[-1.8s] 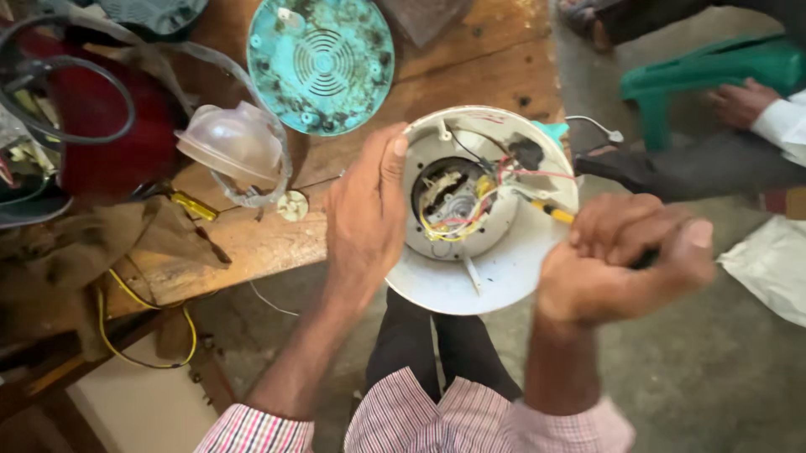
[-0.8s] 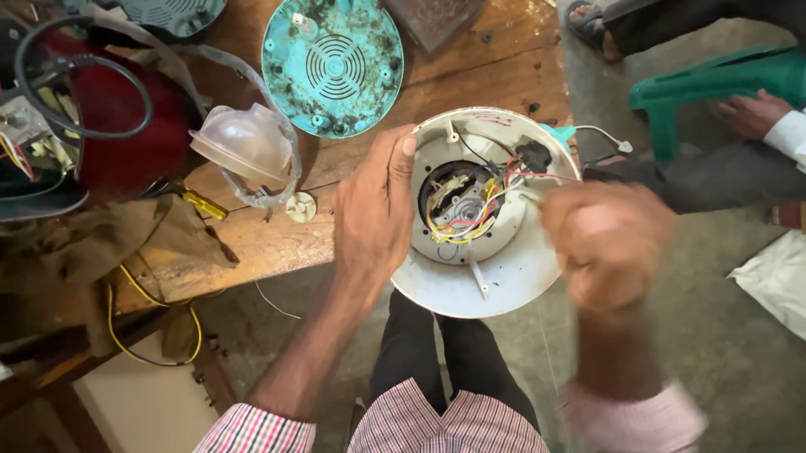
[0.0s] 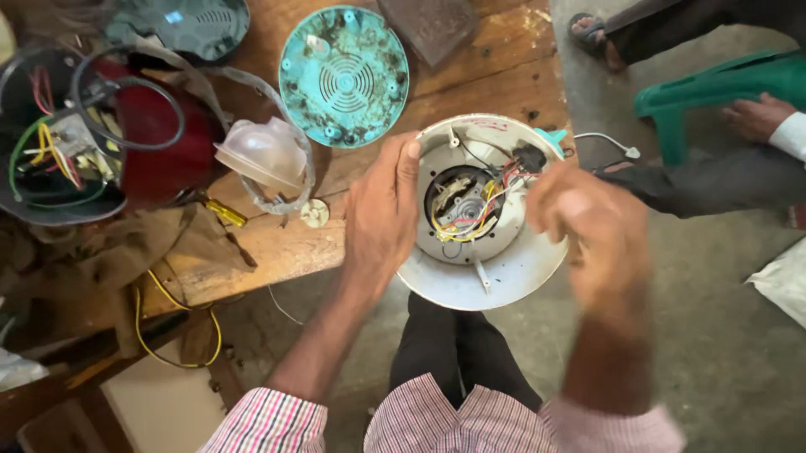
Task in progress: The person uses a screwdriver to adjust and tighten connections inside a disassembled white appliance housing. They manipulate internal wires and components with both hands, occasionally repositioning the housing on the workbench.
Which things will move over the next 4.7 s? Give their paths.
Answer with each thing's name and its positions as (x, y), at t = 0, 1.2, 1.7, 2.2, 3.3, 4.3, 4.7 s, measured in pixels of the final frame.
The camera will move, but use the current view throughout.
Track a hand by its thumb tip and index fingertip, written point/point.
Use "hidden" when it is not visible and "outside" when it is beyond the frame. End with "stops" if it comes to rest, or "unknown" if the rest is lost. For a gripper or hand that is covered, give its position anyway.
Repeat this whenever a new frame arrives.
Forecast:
white round appliance housing: (481, 210) (485, 212) (493, 210) (503, 219) (492, 229) stops
green-handled screwdriver with yellow shaft: hidden (552, 222) (553, 203) (620, 226) (593, 236) (582, 241) (574, 251)
left hand: (411, 140)/(419, 132) (414, 146)/(421, 136) (431, 140)/(435, 130) (468, 164)/(468, 147) (429, 161)/(437, 151) (424, 161)/(433, 150) (420, 169)/(429, 157)
right hand: (585, 191)/(567, 232) (596, 203)/(573, 222) (603, 222)/(613, 224) (617, 242)/(656, 246) (561, 248)/(567, 262) (541, 226)/(568, 249) (682, 305)/(622, 300)

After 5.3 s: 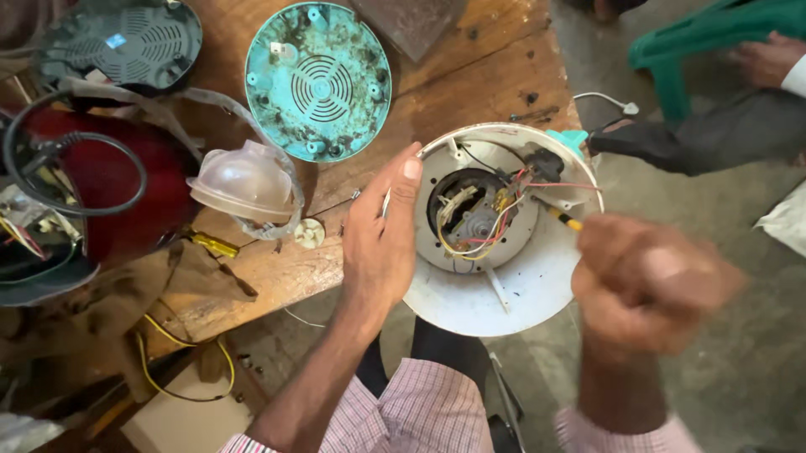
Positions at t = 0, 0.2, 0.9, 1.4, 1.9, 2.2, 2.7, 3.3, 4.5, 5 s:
green-handled screwdriver with yellow shaft: (578, 226) (573, 232) (566, 228) (565, 225) (626, 251) (565, 229) (602, 234) (624, 225) (564, 214) (575, 216)
left hand: (407, 170)/(415, 151) (412, 159)/(418, 141) (417, 160)/(422, 143) (421, 164)/(423, 147) (430, 158)/(433, 141) (425, 164)/(426, 147) (424, 159)/(427, 142) (444, 171)/(452, 144) (414, 176)/(423, 150) (416, 160)/(425, 134)
right hand: (706, 248)/(657, 276) (678, 250)/(617, 263) (664, 246)/(609, 268) (667, 262)/(649, 293) (580, 279)/(621, 275) (623, 290)/(640, 310) (647, 231)/(633, 233) (679, 259)/(638, 224) (623, 280)/(645, 298) (725, 191)/(637, 226)

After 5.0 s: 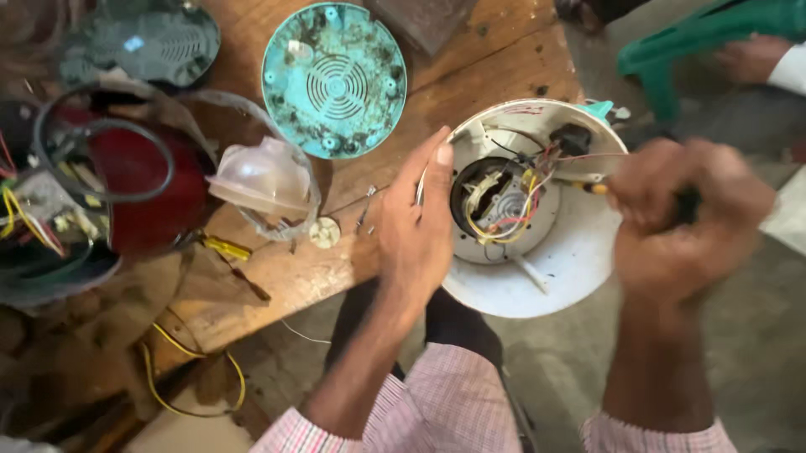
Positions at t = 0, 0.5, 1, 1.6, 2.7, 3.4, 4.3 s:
white round appliance housing: (529, 206) (525, 200) (531, 206) (528, 198) (529, 200) (531, 209) (499, 189)
green-handled screwdriver with yellow shaft: (602, 189) (597, 193) (606, 198) (589, 197) (586, 196) (669, 215) (802, 277)
left hand: (440, 145)/(444, 123) (440, 157)/(441, 136) (444, 150)/(447, 129) (440, 158)/(443, 138) (439, 159)/(438, 137) (443, 148)/(434, 129) (425, 203)/(410, 164)
right hand: (753, 148)/(664, 194) (674, 244)/(700, 256) (798, 195)/(694, 237) (635, 262)/(675, 273) (647, 250)/(667, 274) outside/(772, 240) outside

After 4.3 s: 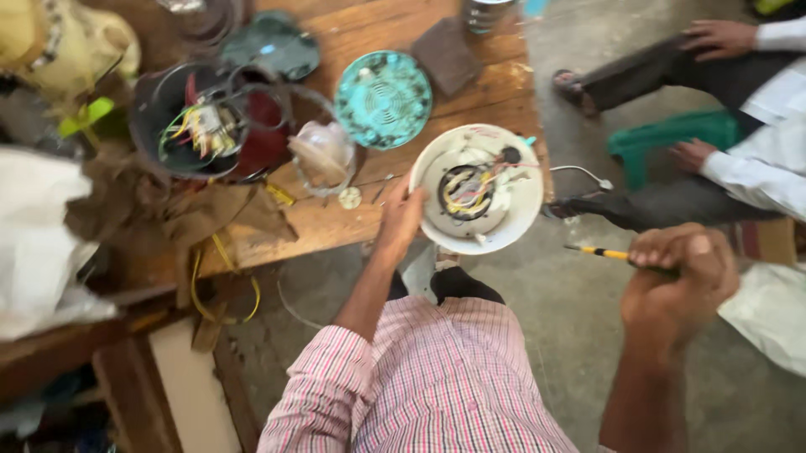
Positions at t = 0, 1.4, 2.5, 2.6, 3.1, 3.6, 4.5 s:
green-handled screwdriver with yellow shaft: (626, 257) (541, 368) (505, 225) (515, 215) (514, 221) (487, 239) (531, 246)
left hand: (427, 194)/(423, 168) (386, 203)/(386, 197) (371, 183)/(373, 165) (387, 215)/(394, 190) (399, 233)/(411, 204) (428, 244)/(433, 230) (402, 160)/(400, 140)
right hand: (700, 248)/(677, 276) (521, 331)/(521, 358) (496, 242)/(499, 212) (508, 233)/(508, 203) (510, 237)/(504, 209) (494, 241)/(483, 229) (538, 265)/(553, 239)

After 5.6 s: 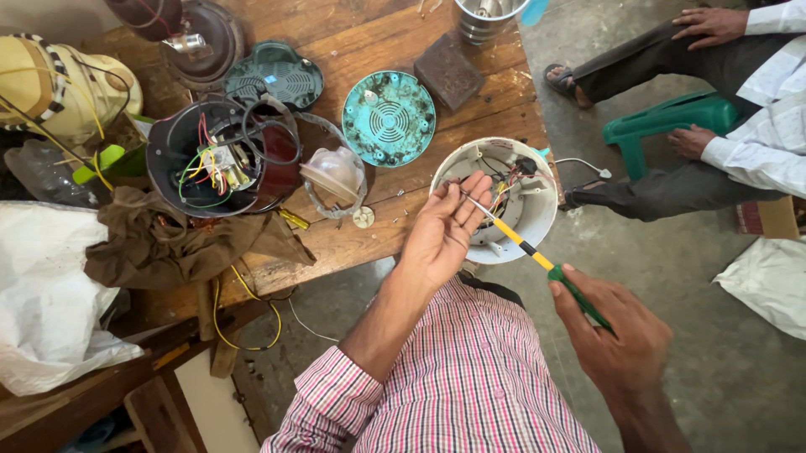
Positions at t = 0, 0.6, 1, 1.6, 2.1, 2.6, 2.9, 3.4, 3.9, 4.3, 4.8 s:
green-handled screwdriver with yellow shaft: (554, 272) (561, 266) (562, 264) (603, 260) (604, 263) (600, 261) (597, 262) (577, 262) (562, 256) (555, 248) (557, 241)
left hand: (451, 187)/(458, 183) (452, 190)/(455, 185) (459, 195)/(474, 193) (493, 199)/(477, 200) (498, 211)/(470, 192) (498, 205)/(472, 199) (496, 208)/(475, 195) (457, 179)/(467, 178) (463, 178)/(482, 178) (462, 174)/(478, 174) (478, 177)/(500, 181)
right hand: (558, 288)/(569, 267) (569, 281)/(582, 260) (569, 279)/(580, 256) (610, 276)/(624, 259) (611, 277)/(623, 259) (607, 275)/(621, 257) (602, 275)/(615, 257) (582, 276)/(598, 258) (566, 271)/(579, 254) (558, 268)/(561, 246) (558, 262)/(563, 240)

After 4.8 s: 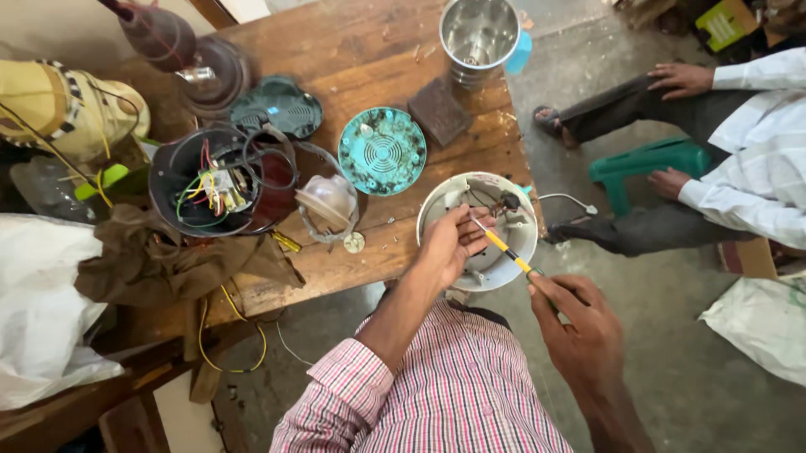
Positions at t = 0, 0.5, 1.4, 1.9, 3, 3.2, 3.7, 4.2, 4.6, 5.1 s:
white round appliance housing: (480, 232) (480, 232) (470, 243) (465, 250) (469, 250) (470, 247) (469, 242) (469, 240) (471, 239) (461, 237)
green-handled screwdriver with yellow shaft: (531, 273) (517, 267) (511, 250) (501, 252) (585, 256) (590, 263) (603, 276) (608, 287) (602, 286) (610, 293)
left hand: (463, 210)/(484, 214) (463, 210)/(470, 233) (461, 209)/(462, 226) (452, 218)/(445, 229) (450, 225)/(445, 225) (456, 221)/(452, 218) (450, 214)/(446, 213) (451, 204)/(438, 198) (447, 212)/(441, 200) (438, 209)/(435, 193)
right hand: (533, 293)/(537, 272) (519, 293)/(519, 270) (505, 276)/(506, 254) (498, 281)/(497, 256) (589, 273)/(595, 257) (597, 278)/(605, 262) (610, 291)/(619, 278) (616, 300)/(624, 288) (607, 301)/(615, 288) (614, 307)/(623, 294)

